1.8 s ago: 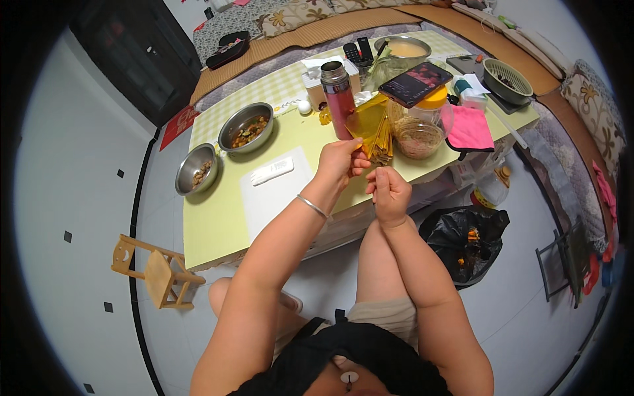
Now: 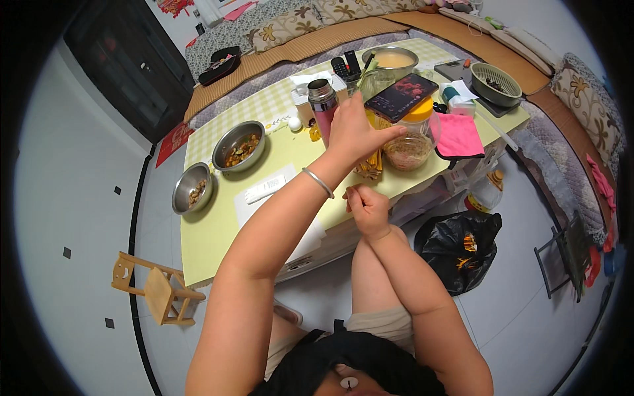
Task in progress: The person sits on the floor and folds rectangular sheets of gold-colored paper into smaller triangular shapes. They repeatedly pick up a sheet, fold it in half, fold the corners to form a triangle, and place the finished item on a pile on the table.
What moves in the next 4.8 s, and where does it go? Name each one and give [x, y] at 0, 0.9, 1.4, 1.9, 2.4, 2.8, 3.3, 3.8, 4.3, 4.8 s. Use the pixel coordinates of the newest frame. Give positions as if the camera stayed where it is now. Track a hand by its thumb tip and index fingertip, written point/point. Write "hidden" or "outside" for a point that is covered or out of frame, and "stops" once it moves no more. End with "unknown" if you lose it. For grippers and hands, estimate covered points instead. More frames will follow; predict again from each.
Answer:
gold foil paper sheet: [256, 216] [256, 216] [274, 211] [263, 209] [247, 231] [249, 229] [255, 220] [264, 218] [269, 217] [275, 218]
left hand: [400, 131]/[359, 95] [263, 239]/[248, 220] [269, 249]/[252, 229] [268, 249]/[252, 229] [256, 245]/[256, 239] [255, 239]/[255, 236] [254, 231]/[249, 239] [254, 234]/[247, 237] [277, 245]/[273, 221] [248, 235]/[239, 221]
right hand: [346, 190]/[345, 198] [310, 248]/[298, 216] [314, 254]/[294, 226] [308, 244]/[305, 236] [306, 218]/[309, 216] [307, 209]/[312, 211] [304, 200]/[315, 205] [306, 207]/[314, 208] [294, 212]/[291, 191] [310, 223]/[312, 197]

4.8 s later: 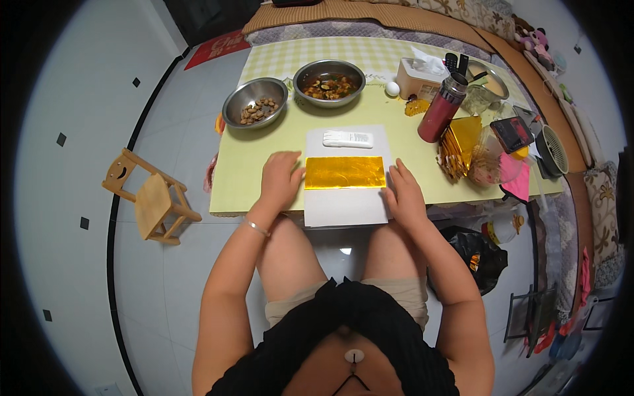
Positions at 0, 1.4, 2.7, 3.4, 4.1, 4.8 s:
gold foil paper sheet: [345, 171] [348, 181] [346, 185] [357, 167] [324, 179] [347, 194]
left hand: [309, 177]/[302, 158] [313, 180]/[303, 185] [339, 220]/[326, 180] [343, 166]/[340, 167] [311, 180]/[326, 183] [329, 215]/[328, 211]
right hand: [381, 191]/[391, 167] [383, 180]/[387, 186] [363, 206]/[367, 178] [373, 169]/[375, 160] [379, 210]/[366, 198] [368, 215]/[369, 208]

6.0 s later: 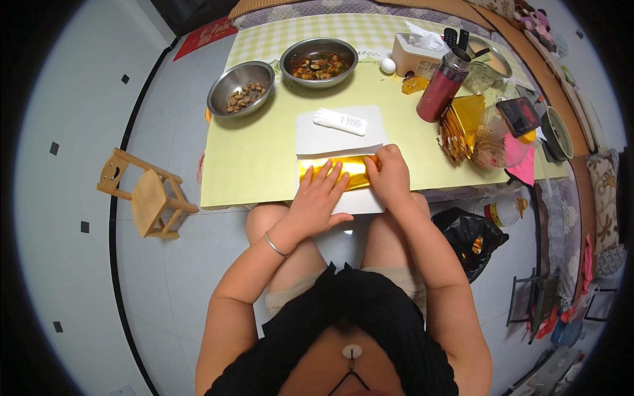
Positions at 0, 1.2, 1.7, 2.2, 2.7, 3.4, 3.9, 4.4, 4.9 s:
gold foil paper sheet: [343, 170] [341, 174] [339, 165] [338, 157] [339, 158] [336, 167] [335, 182] [331, 183] [337, 176]
left hand: [352, 217]/[344, 175] [329, 226]/[326, 180] [354, 225]/[356, 182] [349, 174]/[340, 177] [346, 170]/[339, 177] [317, 197]/[317, 180] [318, 214]/[324, 194] [322, 220]/[322, 184] [317, 192]/[315, 178]
right hand: [368, 161]/[375, 161] [370, 200]/[371, 170] [375, 191]/[372, 179] [361, 163]/[363, 158] [352, 194]/[352, 161] [356, 217]/[340, 187] [348, 207]/[352, 193] [341, 207]/[346, 191] [344, 191]/[350, 188]

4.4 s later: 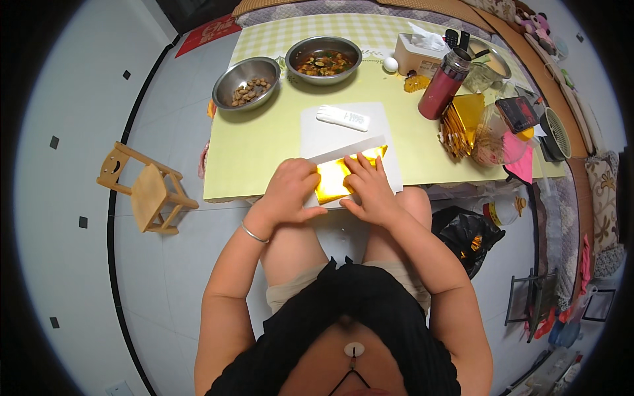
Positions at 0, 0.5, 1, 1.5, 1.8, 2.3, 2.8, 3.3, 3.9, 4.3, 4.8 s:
gold foil paper sheet: [335, 176] [341, 169] [342, 168] [340, 169] [340, 170] [354, 170] [354, 172] [352, 170] [346, 174] [336, 147] [338, 150]
left hand: [326, 212]/[326, 176] [321, 185]/[319, 171] [322, 167]/[314, 168] [323, 167]/[320, 161] [332, 185]/[332, 174] [334, 163]/[331, 141] [343, 185]/[344, 161] [350, 219]/[355, 180] [323, 181]/[325, 168] [301, 158]/[300, 156] [292, 156]/[290, 154]
right hand: [345, 200]/[350, 184] [347, 184]/[353, 181] [349, 182]/[353, 177] [349, 182]/[344, 162] [349, 182]/[343, 162] [369, 148]/[355, 126] [364, 173]/[358, 150] [359, 191]/[359, 148] [367, 178]/[365, 160] [369, 154]/[367, 150] [374, 161]/[368, 156]

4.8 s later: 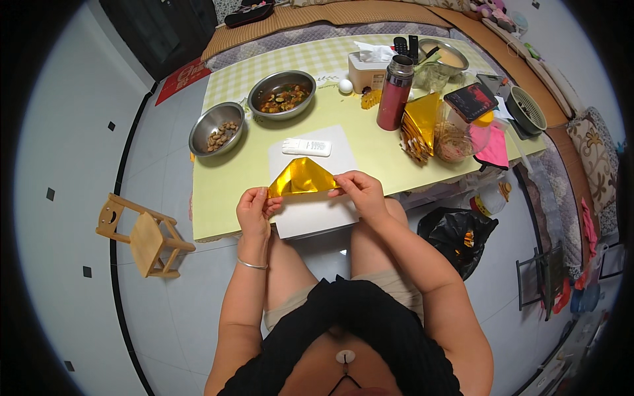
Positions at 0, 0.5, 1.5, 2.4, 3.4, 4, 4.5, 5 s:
gold foil paper sheet: [302, 178] [306, 186] [384, 136] [421, 111] stops
gold foil paper sheet: [313, 210] [313, 210] [313, 210] [313, 210] [314, 179] [313, 183] [308, 177] [310, 177]
left hand: [265, 190]/[264, 189] [271, 197]/[271, 192] [361, 169]/[357, 170] [420, 133]/[410, 145] [289, 221]/[286, 205] [280, 195]/[277, 194] [280, 189]/[273, 198] [291, 185]/[288, 174]
right hand: [338, 182]/[333, 178] [341, 191]/[337, 188] [438, 156]/[431, 145] [419, 196]/[414, 191] [342, 215]/[342, 209] [347, 188]/[348, 181] [342, 173]/[351, 174] [342, 173]/[351, 173]

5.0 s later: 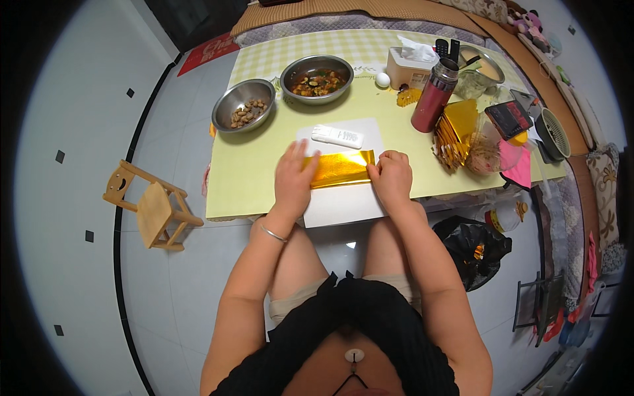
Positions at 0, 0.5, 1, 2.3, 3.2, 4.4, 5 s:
gold foil paper sheet: [339, 168] [336, 169] [335, 170] [338, 176] [340, 182] [335, 183] [353, 180]
left hand: [316, 173]/[314, 162] [334, 218]/[332, 179] [307, 174]/[300, 157] [302, 176]/[301, 180] [303, 190]/[298, 188] [331, 224]/[309, 184] [337, 186]/[334, 185]
right hand: [370, 168]/[378, 170] [345, 206]/[352, 172] [369, 168]/[370, 154] [373, 162]/[375, 167] [377, 176]/[381, 179] [371, 193]/[367, 176] [365, 179]/[368, 176]

